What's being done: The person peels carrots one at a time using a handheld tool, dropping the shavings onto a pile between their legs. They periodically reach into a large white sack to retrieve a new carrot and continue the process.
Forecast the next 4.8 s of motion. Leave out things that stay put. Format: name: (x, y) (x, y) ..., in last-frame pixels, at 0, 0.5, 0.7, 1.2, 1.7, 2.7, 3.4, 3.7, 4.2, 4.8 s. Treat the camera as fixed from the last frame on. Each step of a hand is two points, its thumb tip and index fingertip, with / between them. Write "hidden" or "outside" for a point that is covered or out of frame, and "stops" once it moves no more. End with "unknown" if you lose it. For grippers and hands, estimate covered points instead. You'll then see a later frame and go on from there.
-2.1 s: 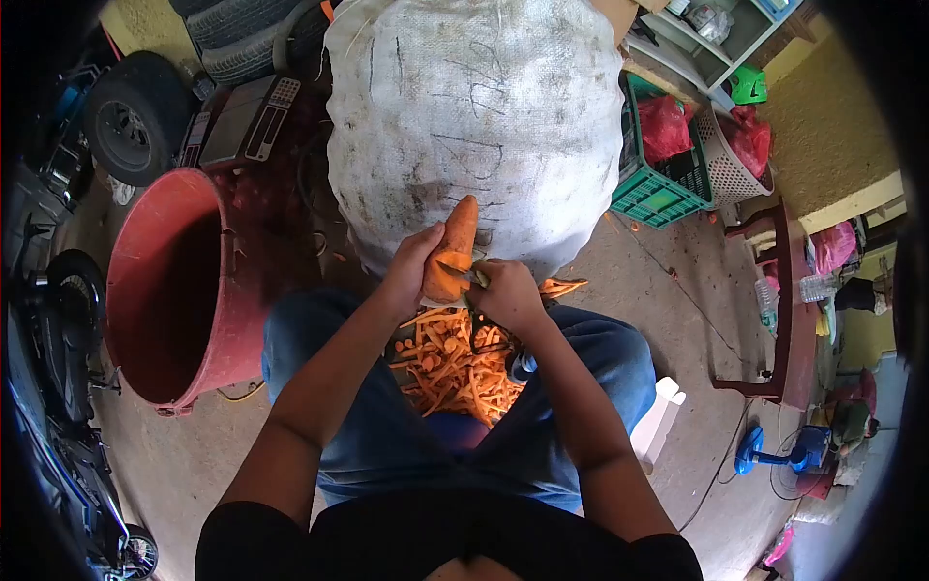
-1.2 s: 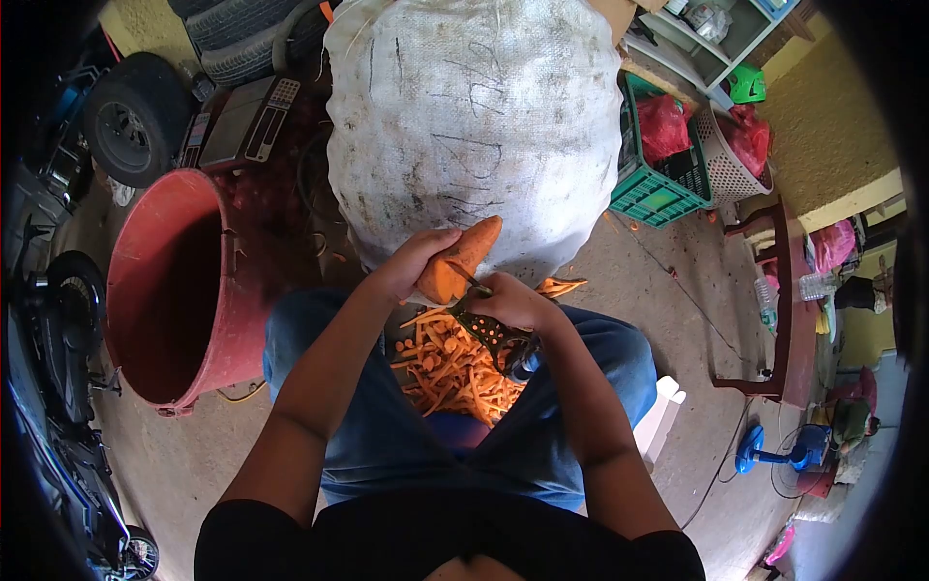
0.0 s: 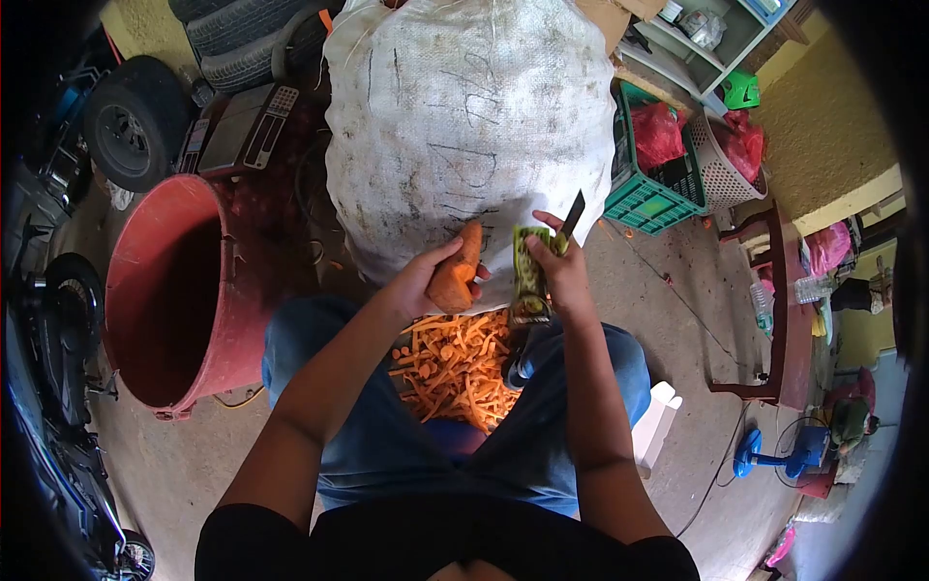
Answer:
large orange carrot: (459, 270) (476, 282) (473, 284) (488, 305) (491, 328) (481, 305) stops
green peeler-grater: (531, 275) (500, 265) (488, 270) (552, 249) (536, 242) (531, 249) (533, 248) (494, 274) (509, 261) (530, 250)
small knife: (569, 224) (557, 228) (537, 242) (608, 226) (579, 225) (588, 221) (589, 223) (542, 229) (568, 225) (586, 223)
left hand: (455, 238)/(479, 256) (471, 255)/(501, 257) (461, 259)/(493, 257) (480, 272)/(502, 284) (491, 287)/(510, 304) (472, 271)/(495, 282) (479, 284)/(501, 300) (472, 272)/(498, 284) (470, 274)/(494, 290) (472, 281)/(493, 296)
right hand: (525, 243)/(521, 231) (526, 226)/(515, 228) (513, 233)/(512, 233) (581, 218)/(572, 225) (561, 211)/(559, 215) (559, 218)/(550, 223) (562, 217)/(551, 224) (518, 235)/(514, 238) (539, 225)/(529, 228) (558, 220)/(548, 225)

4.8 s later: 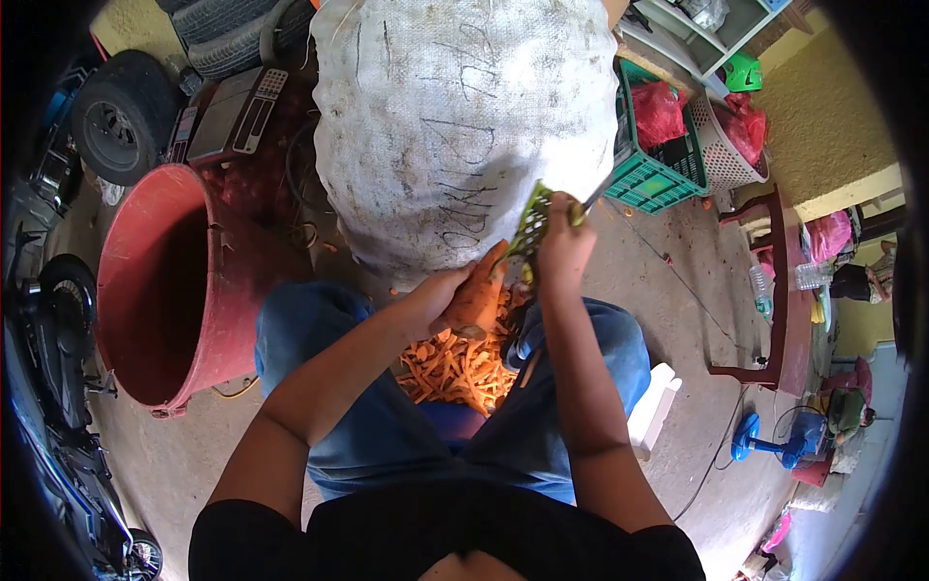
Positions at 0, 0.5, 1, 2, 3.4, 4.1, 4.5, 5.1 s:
green peeler-grater: (530, 229) (517, 240) (555, 219) (491, 244) (488, 254) (481, 258) (567, 218) (489, 251)
small knife: (589, 202) (581, 210) (601, 203) (543, 199) (539, 213) (527, 220) (616, 195) (530, 225)
left hand: (469, 262)/(491, 278) (470, 252)/(499, 264) (486, 273)/(511, 291) (466, 258)/(488, 267) (469, 257)/(497, 272) (464, 257)/(491, 272) (483, 281)/(499, 299) (468, 264)/(490, 275)
right hand: (560, 199)/(549, 204) (548, 205)/(535, 209) (588, 192)/(580, 199) (514, 203)/(508, 207) (513, 213)/(509, 215) (503, 219)/(500, 220) (595, 192)/(593, 197) (518, 212)/(519, 211)

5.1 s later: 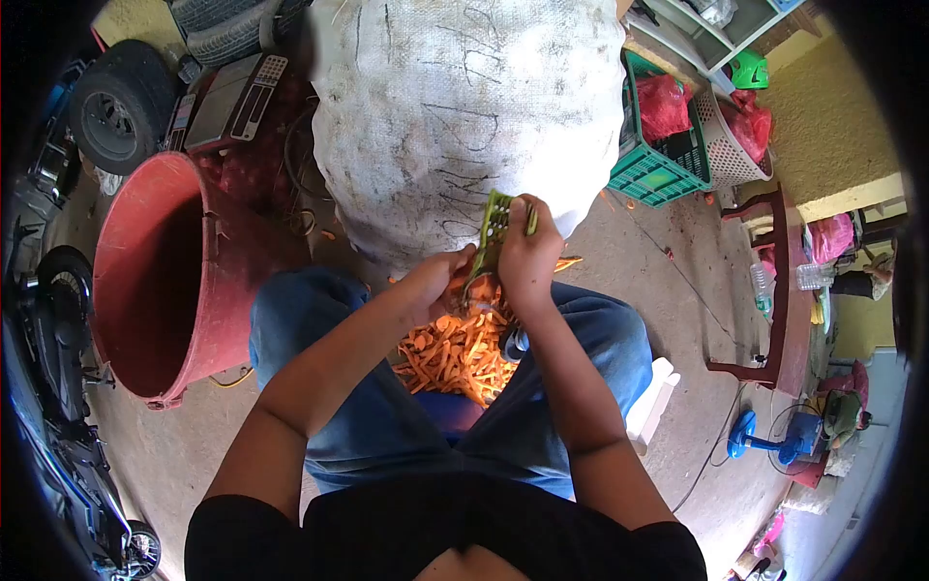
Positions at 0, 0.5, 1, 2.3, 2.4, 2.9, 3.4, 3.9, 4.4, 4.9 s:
large orange carrot: (472, 290) (471, 288) (468, 252) (491, 287) (486, 285) (490, 287) (488, 275) (485, 275) (482, 275) (486, 285)
green peeler-grater: (491, 241) (492, 235) (499, 230) (578, 209) (575, 211) (556, 221) (555, 215) (545, 214) (537, 217) (540, 224)
small knife: (533, 215) (540, 192) (561, 200) (630, 202) (631, 201) (620, 209) (620, 203) (608, 201) (605, 203) (610, 215)
left hand: (468, 253)/(491, 265) (464, 252)/(487, 262) (449, 230)/(475, 232) (478, 333)/(495, 274) (478, 334)/(495, 281) (479, 333)/(484, 276) (479, 316)/(476, 264) (481, 315)/(474, 267) (484, 315)/(483, 280) (476, 309)/(503, 295)
right hand: (520, 201)/(522, 200) (517, 196)/(511, 201) (532, 197)/(518, 201) (615, 185)/(607, 190) (606, 189)/(598, 196) (590, 196)/(585, 195) (590, 191)/(580, 190) (574, 192)/(567, 191) (570, 191)/(561, 191) (574, 199)/(561, 195)

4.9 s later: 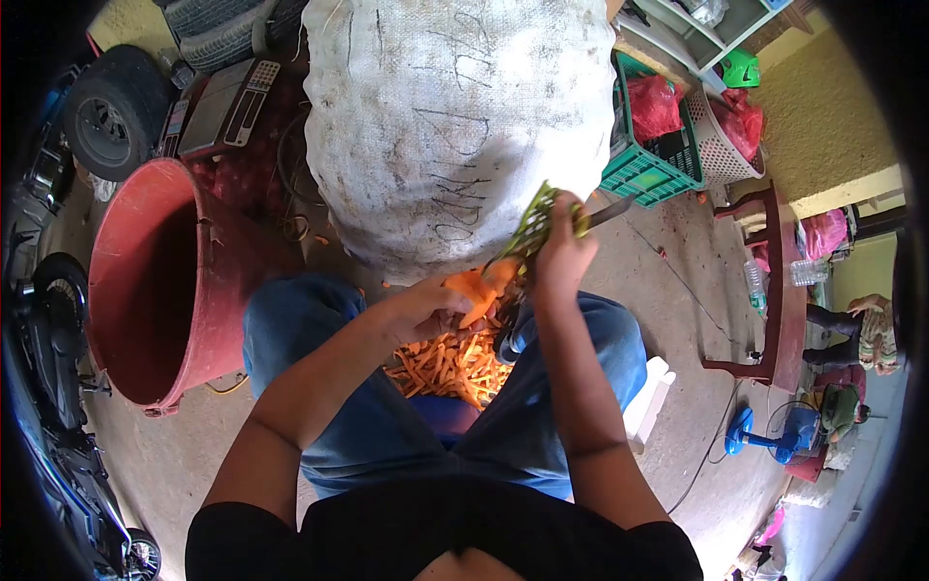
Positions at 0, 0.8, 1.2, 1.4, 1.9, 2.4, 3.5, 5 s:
large orange carrot: (479, 288) (451, 264) (424, 231) (436, 238) (459, 255) (450, 243) (461, 259) (455, 243)
green peeler-grater: (531, 227) (541, 229) (478, 249) (453, 290) (482, 234) (560, 266) stops
small knife: (601, 216) (604, 204) (520, 215) (500, 226) (508, 222) (469, 255) (490, 246) (465, 253)
left hand: (469, 312)/(495, 298) (468, 275)/(478, 266) (437, 228)/(433, 213) (448, 232)/(431, 210) (462, 289)/(466, 257) (450, 276)/(447, 256) (460, 293)/(453, 275) (461, 271)/(458, 256)
right hand: (565, 200)/(552, 198) (576, 195)/(567, 196) (498, 217)/(497, 219) (466, 237)/(457, 229) (498, 215)/(501, 209) (498, 257)/(497, 244) (505, 246)/(503, 239) (495, 253)/(499, 243)

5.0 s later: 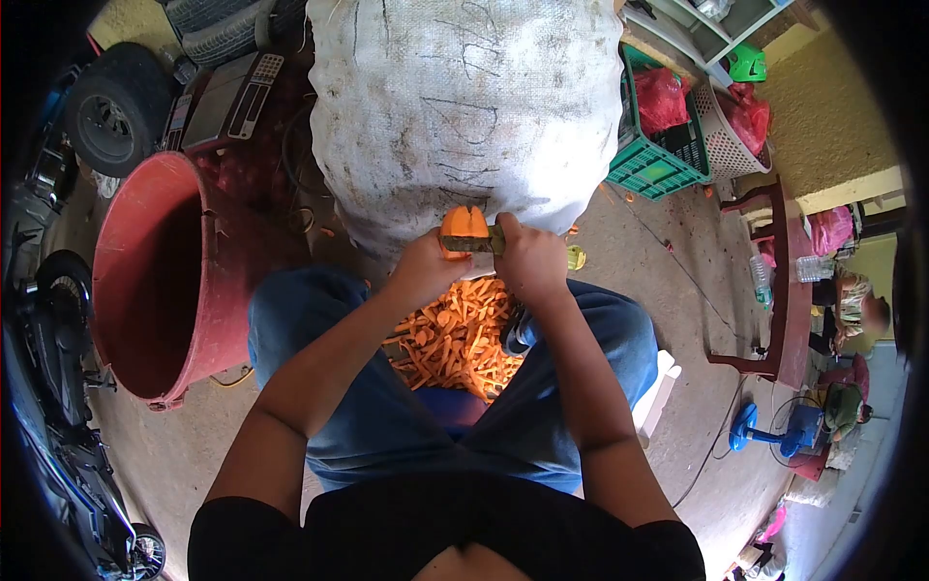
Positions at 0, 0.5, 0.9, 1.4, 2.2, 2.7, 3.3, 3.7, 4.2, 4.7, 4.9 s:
large orange carrot: (463, 232) (463, 231) (483, 263) (458, 238) (493, 263) (489, 277) (468, 243) (486, 312) (471, 252) stops
green peeler-grater: (572, 257) (567, 259) (521, 241) (509, 262) (522, 218) (530, 222) (512, 279) (576, 252) (530, 247) (583, 252) (581, 249)
small knife: (473, 243) (480, 237) (528, 214) (510, 232) (588, 189) (596, 186) (492, 258) (481, 256) (548, 220) (494, 250) (491, 256)
left hand: (469, 261)/(466, 246) (463, 259)/(451, 235) (487, 299)/(493, 261) (473, 266)/(472, 265) (501, 280)/(495, 284) (497, 306)/(500, 277) (469, 266)/(469, 237) (473, 329)/(483, 300) (470, 271)/(471, 237) (469, 268)/(471, 243) (466, 270)/(465, 246)
right hand: (504, 243)/(507, 233) (506, 238)/(511, 232) (527, 220)/(530, 205) (518, 239)/(514, 219) (554, 183)/(541, 184) (555, 179)/(543, 183) (512, 256)/(513, 240) (502, 257)/(500, 241) (537, 222)/(542, 209) (512, 247)/(515, 231) (514, 252)/(513, 237)

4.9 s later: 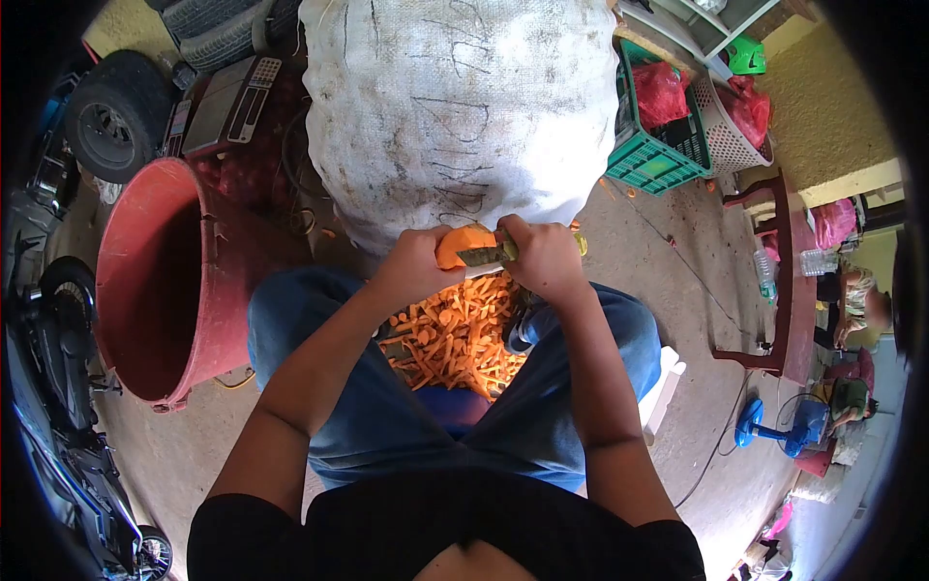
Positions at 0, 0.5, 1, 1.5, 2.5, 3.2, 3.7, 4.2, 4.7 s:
large orange carrot: (463, 245) (463, 243) (476, 281) (459, 256) (455, 230) (360, 230) (410, 247) (356, 250) hidden
green peeler-grater: (578, 245) (511, 277) (501, 258) (508, 283) (508, 271) (541, 253) (459, 302) (462, 301) (554, 237)
small knife: (486, 254) (485, 249) (508, 227) (491, 261) (510, 215) (560, 200) (467, 254) (464, 259) (601, 195)
left hand: (462, 268)/(461, 245) (455, 260)/(452, 232) (481, 303)/(485, 266) (466, 277)/(463, 247) (469, 245)/(472, 214) (354, 207)/(362, 192) (399, 243)/(390, 231) (332, 247)/(325, 213) (187, 198)/(182, 175)
right hand: (510, 249)/(509, 235) (501, 250)/(502, 233) (503, 238)/(506, 223) (511, 262)/(507, 247) (504, 226)/(510, 220) (539, 212)/(537, 215) (456, 257)/(460, 254) (457, 260)/(460, 258) (571, 195)/(562, 197)

